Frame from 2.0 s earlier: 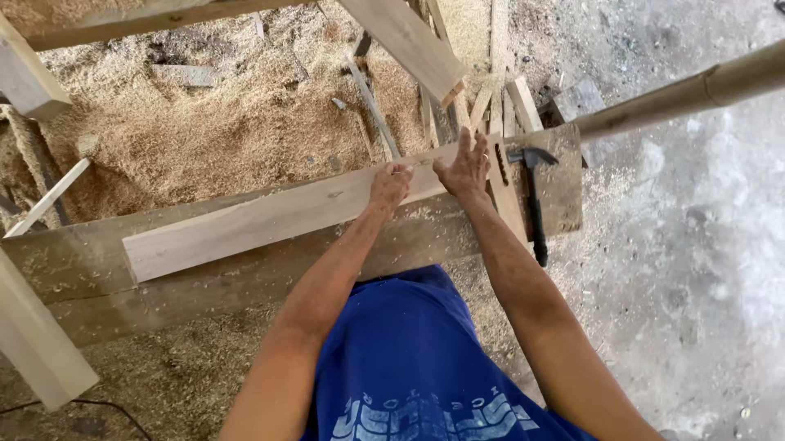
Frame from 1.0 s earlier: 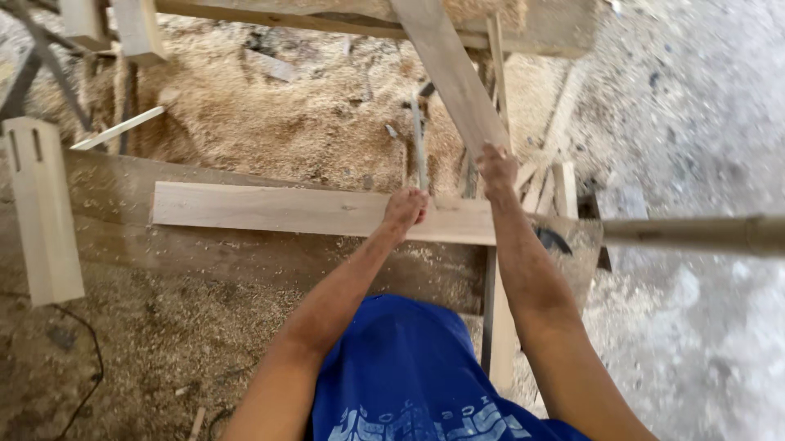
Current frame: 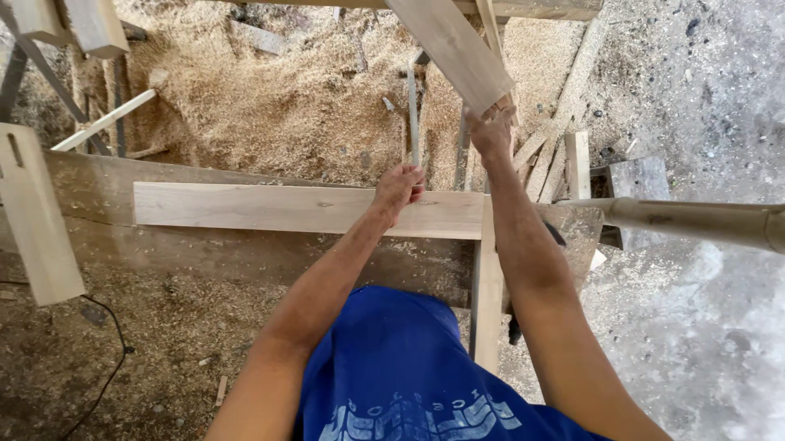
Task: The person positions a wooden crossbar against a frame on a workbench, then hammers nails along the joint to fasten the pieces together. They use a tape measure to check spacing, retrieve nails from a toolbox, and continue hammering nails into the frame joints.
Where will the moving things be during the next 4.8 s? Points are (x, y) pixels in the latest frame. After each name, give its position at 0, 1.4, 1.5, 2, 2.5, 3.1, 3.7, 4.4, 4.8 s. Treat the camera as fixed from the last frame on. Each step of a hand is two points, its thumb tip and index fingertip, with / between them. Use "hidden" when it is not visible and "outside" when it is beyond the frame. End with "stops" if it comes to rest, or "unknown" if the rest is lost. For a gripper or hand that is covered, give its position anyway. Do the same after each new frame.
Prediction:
black claw hammer: (534, 263) (542, 251) (521, 234) (270, 231) (154, 237) (155, 212) (157, 209) (161, 191) (162, 193)
long pale wooden crossbar: (309, 209) (309, 209) (309, 209) (309, 209) (309, 209) (278, 211) (254, 212) (232, 211) (203, 212)
slotted wooden leg: (34, 214) (34, 214) (34, 214) (34, 214) (34, 214) (9, 215) (58, 240) (111, 264) (120, 256)
flat wooden plank with tenon: (448, 43) (404, 35) stops
left hand: (420, 169)/(421, 173) (457, 260)/(486, 229) (456, 258)/(477, 227) (240, 233)/(216, 220) (145, 251)/(121, 245) (88, 217)/(21, 219) (117, 242)/(75, 229) (166, 261)/(137, 254) (177, 256)/(139, 244)
right hand: (464, 111)/(517, 106) (535, 231)/(549, 223) (508, 215)/(527, 208) (264, 212)/(272, 197) (172, 237)/(170, 209) (187, 223)/(184, 170) (186, 219)/(184, 172) (180, 210)/(179, 151) (180, 215)/(182, 159)

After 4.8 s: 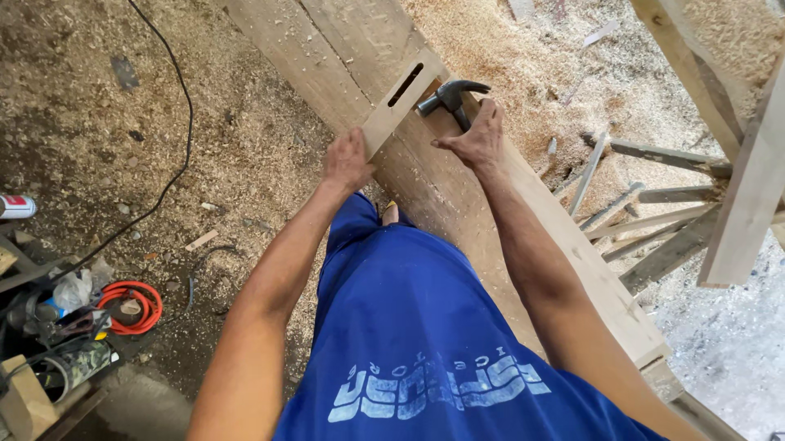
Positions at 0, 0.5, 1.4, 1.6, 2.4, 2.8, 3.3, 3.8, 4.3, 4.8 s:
black claw hammer: (475, 137) (521, 107) (501, 45) (461, 14) (447, 6) (451, 0) (450, 10) (455, 2) outside (477, 16)
long pale wooden crossbar: (552, 227) (533, 224) stops
slotted wooden leg: (365, 141) (365, 142) (369, 145) (368, 138) (369, 141) (370, 141) (374, 144) (375, 148) (379, 145) (382, 148)
left hand: (380, 164)/(358, 122) (451, 118)/(384, 78) (448, 120)/(388, 85) (449, 115)/(390, 79) (453, 117)/(395, 87) (453, 116)/(399, 86) (457, 119)/(405, 92) (456, 122)/(407, 92) (461, 122)/(412, 92) (462, 126)/(417, 105)
right hand: (432, 142)/(481, 99) (501, 88)/(508, 97) (456, 25)/(467, 27) (407, 4)/(415, 1) (410, 32)/(420, 28) (410, 27)/(420, 25) (416, 33)/(427, 31) (423, 31)/(436, 31) (420, 25)/(436, 29) (445, 45)/(452, 42)

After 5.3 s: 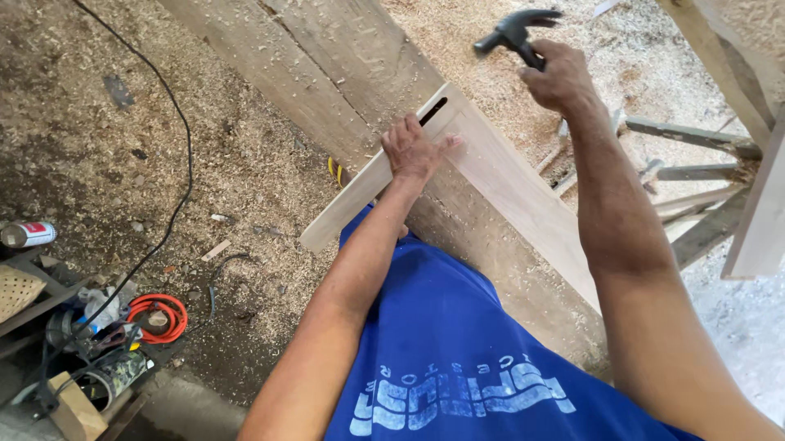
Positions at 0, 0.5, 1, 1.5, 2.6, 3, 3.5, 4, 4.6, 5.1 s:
black claw hammer: (552, 80) (571, 108) (543, 133) (549, 134) (521, 107) (525, 206) (527, 335) (516, 338) (570, 387) (594, 395)
slotted wooden leg: (378, 169) (379, 170) (378, 174) (375, 173) (377, 178) (323, 203) stops
left hand: (464, 136)/(411, 108) (463, 140)/(410, 109) (454, 154)/(389, 127) (454, 153)/(392, 131) (458, 154)/(444, 104) (465, 157)/(453, 109) (540, 235)/(585, 227) (505, 208)/(549, 201) (585, 321)/(604, 270) (628, 322)/(628, 268)
right hand: (519, 70)/(521, 63) (536, 104)/(536, 91) (514, 123)/(520, 121) (528, 115)/(520, 108) (497, 89)/(504, 93) (516, 184)/(529, 183) (540, 319)/(538, 324) (530, 324)/(528, 328) (581, 375)/(574, 375) (606, 377)/(603, 380)

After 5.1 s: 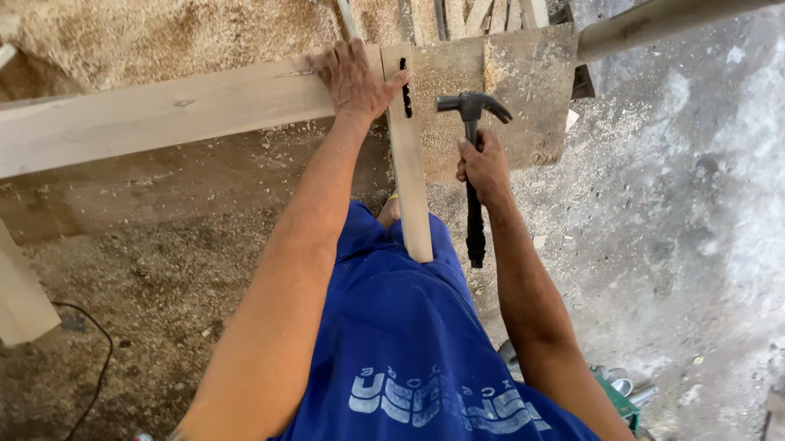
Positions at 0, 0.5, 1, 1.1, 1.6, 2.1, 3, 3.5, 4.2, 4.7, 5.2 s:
black claw hammer: (473, 164) (456, 112) (459, 102) (466, 98) (466, 63) outside (454, 33) (458, 122) stops
long pale wooden crossbar: (172, 113) (172, 113) (172, 113) (172, 113) (172, 113) (172, 113) (172, 113) (172, 113) (184, 119) stops
slotted wooden leg: (407, 153) (407, 153) (407, 153) (407, 153) (407, 153) (407, 153) (407, 153) (407, 153) (404, 138) (402, 143) (400, 145)
left hand: (410, 71)/(353, 31) (404, 70)/(362, 49) (402, 74)/(360, 47) (404, 75)/(361, 47) (403, 75)/(360, 51) (404, 77)/(350, 50) (394, 69)/(361, 56) (396, 88)/(376, 53) (389, 107)/(385, 51) (395, 108)/(395, 53) (392, 107)/(390, 48)
right hand: (459, 137)/(467, 143) (438, 93)/(446, 94) (442, 89)/(451, 86) (451, 81)/(458, 76) (446, 50)/(453, 52) outside (424, 40)/(436, 43) (441, 116)/(461, 101) (412, 93)/(413, 92) (416, 94)/(419, 93) (418, 92)/(421, 93)

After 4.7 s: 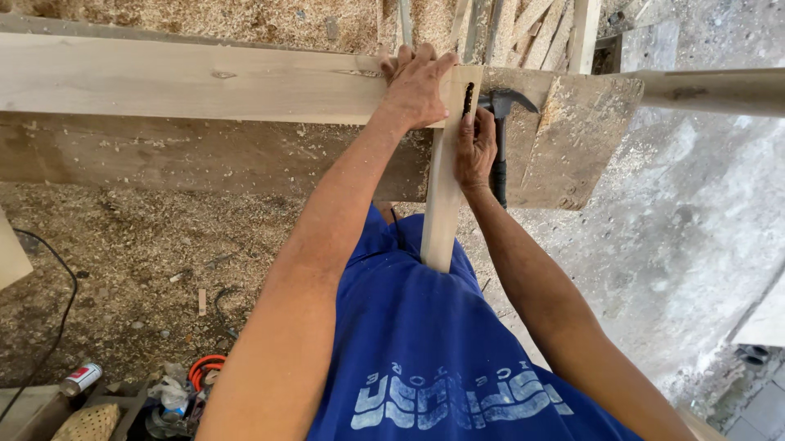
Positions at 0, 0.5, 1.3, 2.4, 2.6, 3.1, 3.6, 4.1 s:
black claw hammer: (499, 147) (499, 147) (499, 147) (557, 13) (558, 4) (559, 6) (553, 33) (513, 152)
long pale wooden crossbar: (218, 83) (211, 82) (205, 80) (195, 73) stops
left hand: (439, 119)/(454, 62) (437, 119)/(451, 55) (432, 116)/(435, 57) (460, 101)/(414, 52) stops
right hand: (468, 115)/(468, 111) (471, 116)/(471, 113) (465, 116)/(466, 110) (501, 2)/outside (489, 10)/(489, 8) (499, 22)/(496, 25) (493, 41)/(487, 35) (500, 115)/(512, 116)

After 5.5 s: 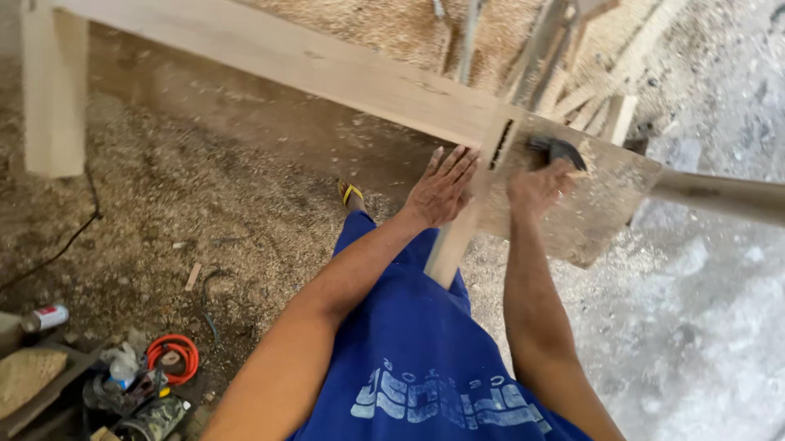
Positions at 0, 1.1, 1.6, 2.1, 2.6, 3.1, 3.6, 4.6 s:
black claw hammer: (540, 190) (329, 11) outside outside outside outside (235, 18) (447, 250)
slotted wooden leg: (54, 80) (54, 80) (54, 80) (61, 64) (61, 61) (32, 50) (48, 63) (48, 63)
left hand: (470, 196)/(473, 156) (150, 29)/(82, 23) outside outside outside outside (176, 7)/outside (386, 195)/(379, 192)
right hand: (520, 170)/(566, 153) (304, 7)/outside outside outside outside outside (203, 9)/(220, 1) (448, 234)/(452, 239)

